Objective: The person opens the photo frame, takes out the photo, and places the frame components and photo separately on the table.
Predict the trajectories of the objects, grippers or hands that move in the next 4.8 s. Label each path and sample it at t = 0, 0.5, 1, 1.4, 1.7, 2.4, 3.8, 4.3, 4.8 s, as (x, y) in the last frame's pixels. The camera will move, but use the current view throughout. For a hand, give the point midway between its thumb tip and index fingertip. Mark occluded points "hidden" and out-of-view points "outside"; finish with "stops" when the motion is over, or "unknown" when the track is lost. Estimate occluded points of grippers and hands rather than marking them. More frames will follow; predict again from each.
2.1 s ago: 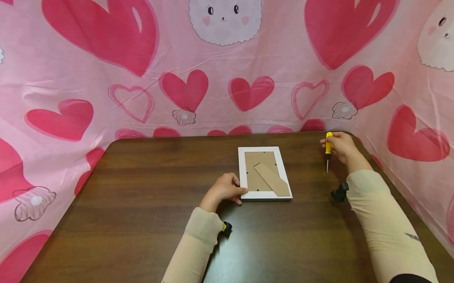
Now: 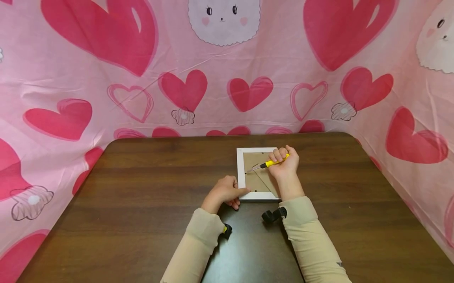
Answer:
yellow-handled screwdriver: (268, 164) (267, 165) (267, 166) (267, 167) (266, 167) (266, 168) (263, 163) (258, 161) (252, 157)
right hand: (287, 151) (285, 153) (285, 155) (285, 157) (284, 158) (284, 159) (279, 151) (271, 147) (262, 143)

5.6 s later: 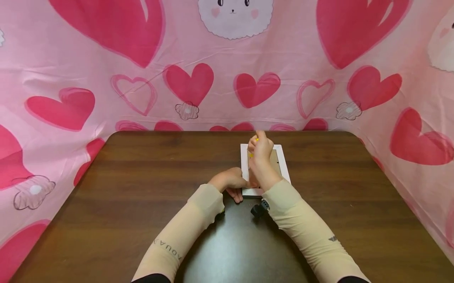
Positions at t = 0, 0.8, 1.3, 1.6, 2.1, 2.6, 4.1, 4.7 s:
yellow-handled screwdriver: (253, 155) (259, 153) (257, 153) (250, 153) hidden hidden (278, 142) hidden
left hand: (250, 190) (251, 189) (250, 189) (250, 189) (250, 190) (249, 190) (246, 186) (262, 198)
right hand: (258, 137) (268, 127) (271, 132) (260, 132) (257, 134) (250, 133) (267, 117) (268, 140)

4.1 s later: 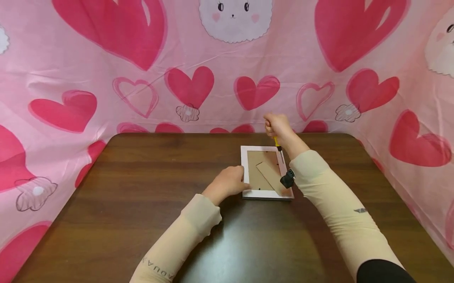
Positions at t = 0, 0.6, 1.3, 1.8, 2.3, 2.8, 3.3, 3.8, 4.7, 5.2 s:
left hand: (246, 187) (262, 199) (262, 195) (255, 191) (254, 192) (252, 191) (251, 190) (267, 198) (264, 198) (262, 197)
right hand: (267, 119) (268, 141) (269, 149) (273, 150) (276, 151) (280, 153) (284, 155) (271, 152) (276, 153) (280, 152)

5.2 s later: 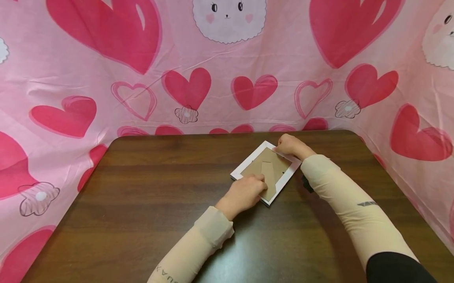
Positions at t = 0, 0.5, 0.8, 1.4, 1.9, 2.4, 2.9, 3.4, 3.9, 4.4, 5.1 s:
yellow-handled screwdriver: hidden hidden hidden hidden hidden hidden hidden hidden hidden (321, 156) (283, 155)
left hand: (261, 197) (250, 193) (249, 191) (249, 185) (251, 190) (248, 194) (245, 192) (245, 191) (246, 191) (247, 187) (240, 176)
right hand: (279, 151) (283, 152) (286, 154) (293, 159) (288, 154) (286, 153) (288, 156) (292, 159) (298, 152) (324, 129) (310, 143)

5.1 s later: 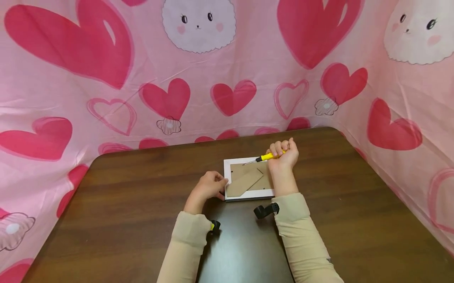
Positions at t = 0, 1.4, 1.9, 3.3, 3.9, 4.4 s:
yellow-handled screwdriver: (266, 157) (257, 165) (254, 166) (251, 164) (247, 161) (241, 159)
right hand: (290, 144) (276, 151) (273, 152) (269, 149) (263, 145) (255, 142)

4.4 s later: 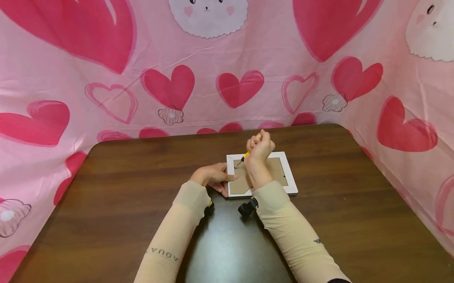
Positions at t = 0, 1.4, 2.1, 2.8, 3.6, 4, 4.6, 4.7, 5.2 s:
yellow-handled screwdriver: (247, 155) hidden (243, 150) (232, 152) (224, 145) (228, 150) (231, 152) (232, 151) (256, 139)
right hand: (262, 138) (237, 132) (241, 131) (230, 135) (222, 137) (226, 135) (224, 134) (226, 132) (244, 117)

